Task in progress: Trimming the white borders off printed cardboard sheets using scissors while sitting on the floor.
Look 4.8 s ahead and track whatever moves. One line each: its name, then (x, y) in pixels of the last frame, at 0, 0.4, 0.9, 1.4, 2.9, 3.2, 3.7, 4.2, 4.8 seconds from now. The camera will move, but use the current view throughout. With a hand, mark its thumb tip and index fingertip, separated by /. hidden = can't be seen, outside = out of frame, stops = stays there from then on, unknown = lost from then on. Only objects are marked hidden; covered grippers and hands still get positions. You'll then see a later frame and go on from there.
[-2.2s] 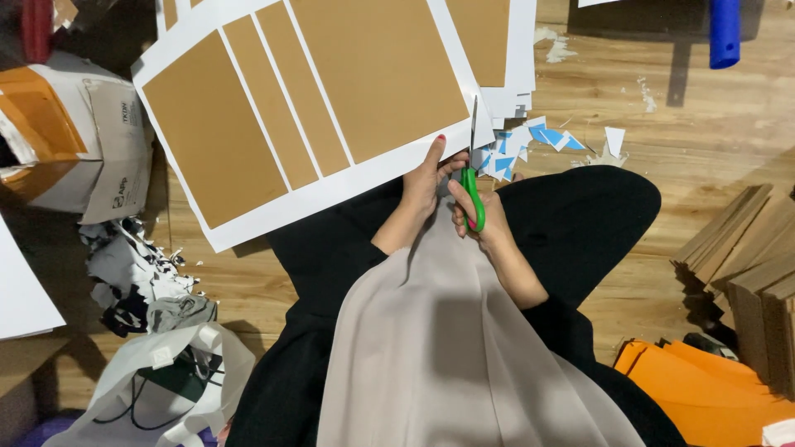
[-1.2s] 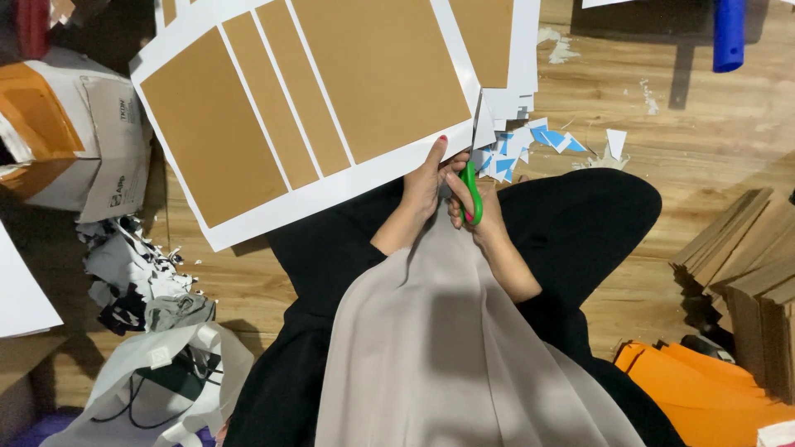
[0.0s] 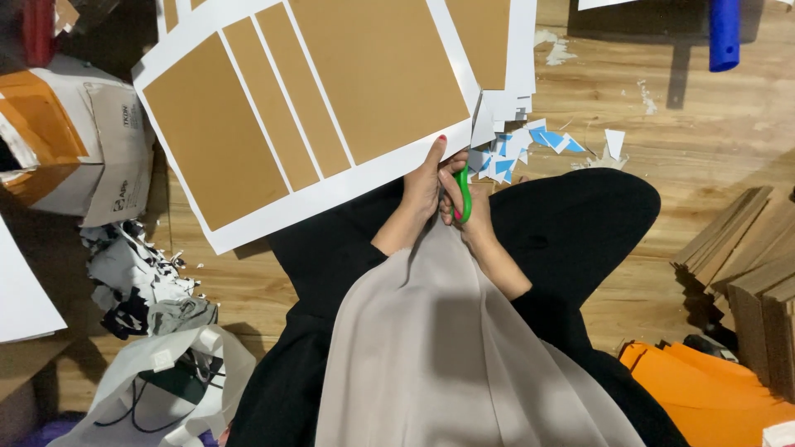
green-handled scissors: (465, 176) (464, 168) (465, 161) (466, 160) (507, 153) (517, 152) (460, 146) (529, 149) (501, 136)
white-bordered sheet with brown cardboard panels: (306, 99) (315, 92) (322, 89) (328, 88) (339, 75) (298, 69) (331, 64) (345, 55) (310, 34)
left hand: (438, 135)/(453, 146) (366, 158)/(378, 154) (369, 171)/(375, 176) (371, 171)/(377, 180) (370, 175)/(370, 180) (307, 151)/(299, 152) (271, 103)/(257, 96) (364, 119)/(374, 129) (323, 165)/(326, 169)
right hand: (445, 170)/(449, 203) (443, 163)/(446, 195) (445, 157)/(445, 184) (445, 158)/(445, 184) (482, 156)/(475, 170) (491, 151)/(472, 161) (424, 166)/(431, 170) (495, 143)/(487, 144) (466, 143)/(462, 139)

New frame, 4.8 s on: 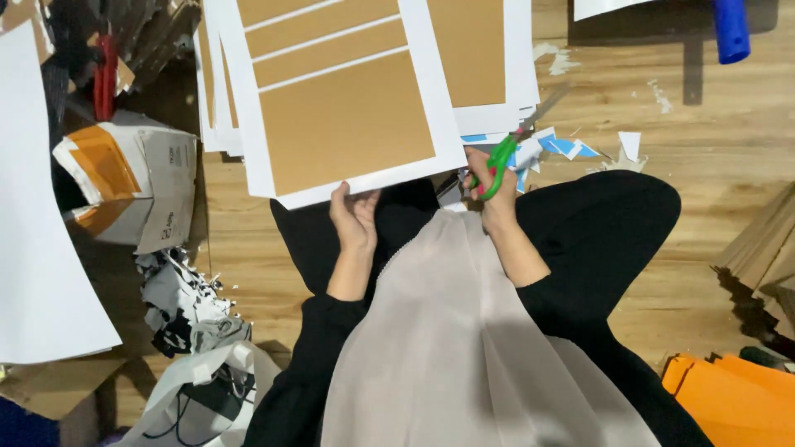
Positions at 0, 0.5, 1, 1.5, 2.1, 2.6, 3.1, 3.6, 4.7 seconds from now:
green-handled scissors: (509, 147) (499, 177) (481, 186) (479, 180) (478, 178) stops
white-bordered sheet with brown cardboard panels: (333, 62) (371, 47) (368, 69) (370, 75) (370, 77) (369, 78) (369, 80) (365, 79) (364, 72)
left hand: (343, 176)/(347, 181) (469, 102)/(465, 111) (465, 114)/(460, 124) (449, 128)/(453, 135) (451, 129)/(455, 132) (450, 130)/(455, 132) (451, 131)/(456, 133) (450, 136)/(454, 137) (448, 138)/(453, 139)
right hand: (475, 154)/(473, 151) (482, 177)/(471, 204) (460, 195)/(464, 220) (459, 192)/(464, 215) (459, 191)/(464, 213) (461, 191)/(466, 215) (460, 189)/(469, 217) stops

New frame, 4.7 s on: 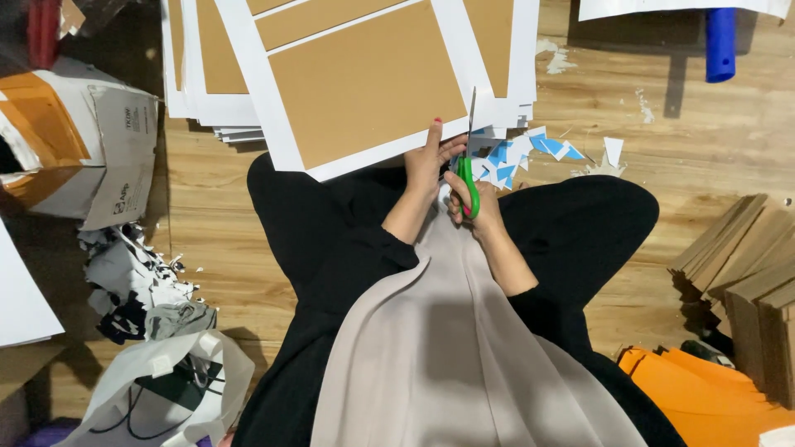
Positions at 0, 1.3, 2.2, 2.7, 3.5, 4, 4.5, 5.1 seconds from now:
green-handled scissors: (466, 161) (484, 151) (489, 156) (481, 152) (473, 158) stops
white-bordered sheet with brown cardboard panels: (348, 43) outside (326, 20) (323, 25) (320, 47) (329, 51) (323, 63) (321, 69)
left hand: (437, 122)/(439, 123) (230, 118)/(275, 112) (307, 137)/(292, 133) (304, 143)/(288, 140) (297, 154)/(277, 148) (306, 161)/(285, 158) (313, 180)/(294, 177) (319, 190)/(298, 186)
right hand: (449, 171)/(457, 203) (465, 167)/(473, 198) (470, 161)/(474, 191) (465, 152)/(461, 184) (459, 162)/(457, 193) (461, 157)/(459, 191) (460, 157)/(460, 189) (454, 166)/(457, 190)

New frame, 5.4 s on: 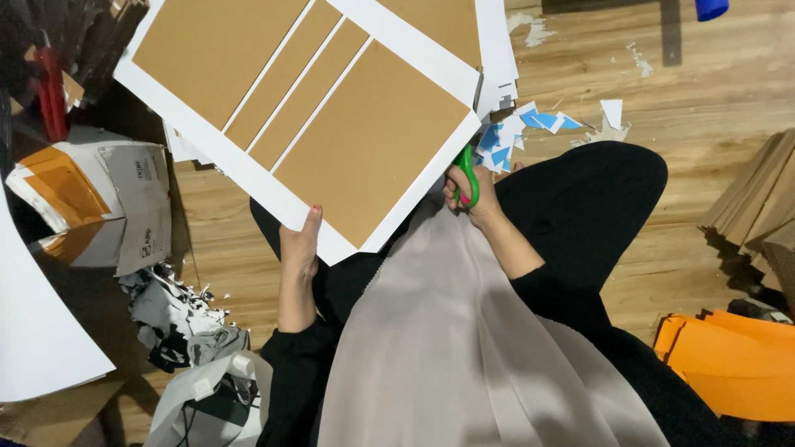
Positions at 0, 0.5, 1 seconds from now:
green-handled scissors: (466, 159) (486, 136) (501, 135)
white-bordered sheet with brown cardboard panels: (304, 89) (304, 86) (329, 83)
left hand: (318, 209)/(303, 206) (312, 209)/(300, 206) (166, 116)/(101, 67)
right hand: (446, 166)/(453, 189) (466, 148)/(465, 171) (481, 138)/(465, 156)

